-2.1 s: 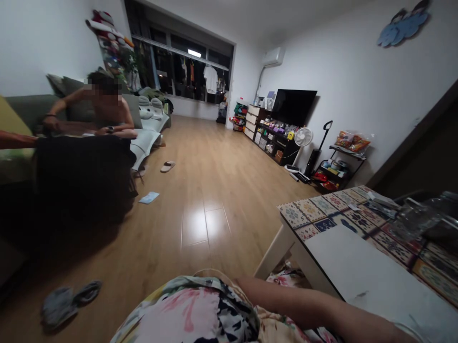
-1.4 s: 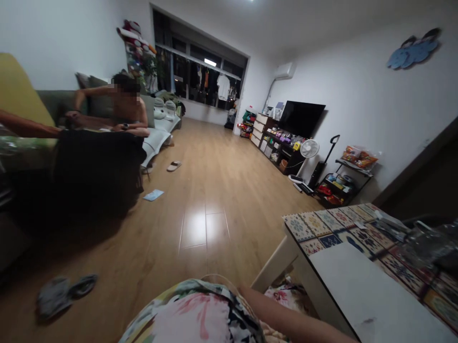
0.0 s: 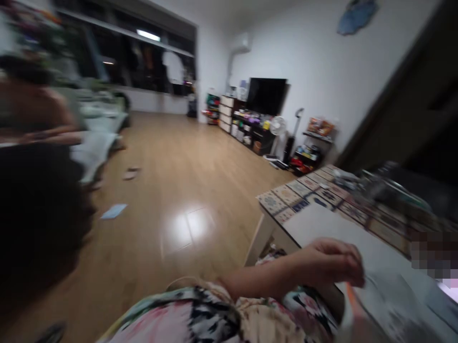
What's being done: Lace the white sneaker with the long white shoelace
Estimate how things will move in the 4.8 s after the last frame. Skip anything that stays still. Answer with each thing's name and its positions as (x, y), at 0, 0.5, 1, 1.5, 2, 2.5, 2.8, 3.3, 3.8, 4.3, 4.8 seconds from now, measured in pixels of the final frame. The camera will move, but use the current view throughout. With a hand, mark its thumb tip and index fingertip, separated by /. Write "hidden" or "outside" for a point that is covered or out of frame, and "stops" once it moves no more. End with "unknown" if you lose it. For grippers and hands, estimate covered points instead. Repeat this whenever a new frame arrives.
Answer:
white sneaker: (383, 310) (403, 336) (406, 338) (404, 338) (404, 334) (384, 326) (387, 327) (405, 333) (388, 333) stops
long white shoelace: hidden (411, 336) (412, 324) (415, 331) (411, 327) (389, 324) (393, 325) (413, 326) (396, 322) (401, 322) (400, 324)
left hand: (349, 271)/(356, 276) outside/(396, 341) outside outside/(400, 335) (362, 246)/(345, 244) (359, 299)/(346, 303) (360, 306)/(341, 304) (385, 309)/(370, 309) (384, 308)/(372, 309) (388, 304)/(379, 310) (390, 316)/(378, 321)

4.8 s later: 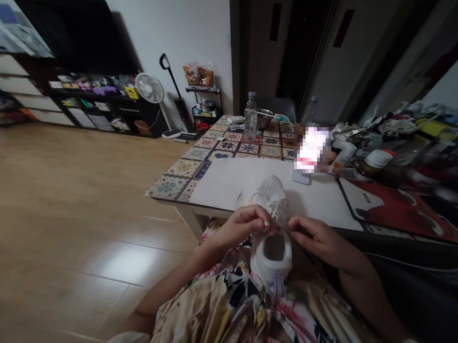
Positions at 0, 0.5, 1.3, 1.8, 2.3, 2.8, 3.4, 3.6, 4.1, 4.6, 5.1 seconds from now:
long white shoelace: (276, 219) (277, 220) (277, 220) (277, 221) (277, 219) (277, 221) (274, 224) (275, 220) (276, 227) (280, 230) (278, 231)
left hand: (265, 225)/(264, 230) (269, 220)/(264, 222) (272, 230)/(273, 236) (279, 226)/(276, 224) (278, 225)/(269, 225) (280, 223)/(271, 225) (276, 210)/(267, 217) (273, 206)/(270, 215) (275, 231)/(268, 221) (277, 237)/(274, 234) (279, 237)/(273, 236)
right hand: (290, 236)/(292, 239) (302, 232)/(300, 239) (287, 225)/(285, 228) (277, 229)/(278, 228) (279, 227)/(276, 221) (275, 229)/(275, 228) (284, 242)/(278, 249) (282, 245)/(281, 252) (285, 228)/(284, 233) (291, 230)/(283, 228) (281, 238)/(280, 236)

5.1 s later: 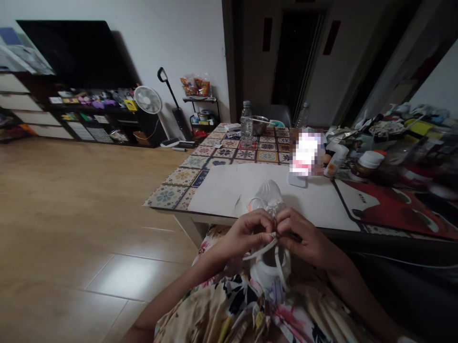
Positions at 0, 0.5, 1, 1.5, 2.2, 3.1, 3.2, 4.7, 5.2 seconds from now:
long white shoelace: (275, 235) (273, 222) (273, 227) (275, 241) (274, 235) (274, 229) (275, 230) (273, 224) (274, 224)
left hand: (275, 241)/(270, 240) (227, 235)/(225, 235) (249, 269)/(247, 270) (278, 252)/(275, 253) (275, 250)/(277, 251) (274, 235)/(265, 237) (275, 236)/(265, 238) (256, 227)/(254, 231) (275, 234)/(271, 233)
right hand: (278, 241)/(277, 240) (339, 232)/(335, 244) (343, 213)/(336, 218) (284, 250)/(278, 255) (283, 249)/(277, 250) (285, 250)/(271, 250) (284, 250)/(270, 250) (302, 231)/(298, 235) (277, 225)/(274, 225)

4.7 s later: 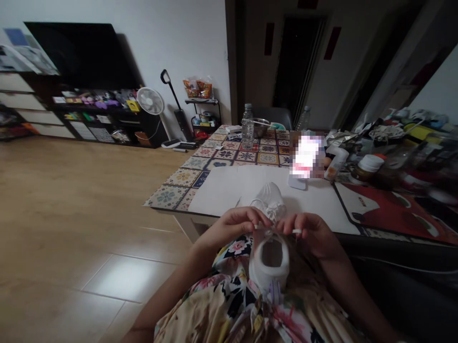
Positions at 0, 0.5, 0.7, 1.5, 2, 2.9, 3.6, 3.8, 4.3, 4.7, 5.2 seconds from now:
left hand: (256, 228)/(254, 233) (275, 235)/(271, 235) (278, 234)/(272, 226) (277, 232)/(267, 227) (277, 228)/(267, 228) (275, 223)/(267, 225) (268, 215)/(264, 220) (265, 218)/(260, 221) (273, 245)/(273, 239) (271, 242)/(272, 238) (275, 247)/(272, 246)
right hand: (302, 233)/(298, 237) (277, 227)/(274, 227) (275, 233)/(276, 229) (281, 228)/(273, 223) (274, 231)/(275, 232) (281, 236)/(272, 238) (279, 251)/(277, 257) (285, 237)/(285, 236) (273, 227)/(273, 231) (292, 246)/(286, 239) (278, 243)/(275, 244)

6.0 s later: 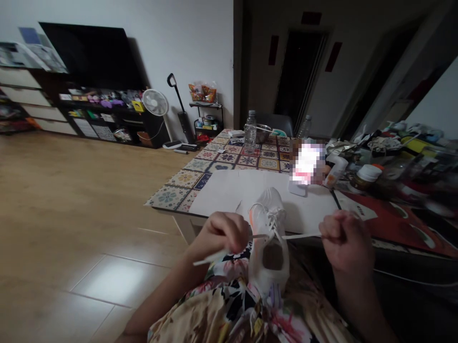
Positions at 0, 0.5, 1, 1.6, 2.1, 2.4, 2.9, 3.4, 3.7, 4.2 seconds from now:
long white shoelace: (273, 232) (275, 238) (280, 245) (275, 236) (276, 234) (273, 225) (274, 229) stops
left hand: (238, 248)/(235, 252) (282, 250)/(277, 243) (286, 258)/(279, 258) (281, 248)/(278, 242) (276, 238)/(268, 237) (243, 198)/(238, 203) (254, 219)/(253, 226) (253, 238)/(248, 240) (257, 226)/(252, 230) (266, 225)/(263, 230)
right hand: (342, 222)/(335, 226) (281, 252)/(265, 242) (295, 239)/(296, 228) (281, 242)/(275, 247) (283, 246)/(272, 248) (318, 224)/(317, 227) (292, 234)/(298, 251) (288, 242)/(289, 246) (295, 248)/(297, 252) (289, 231)/(286, 235)

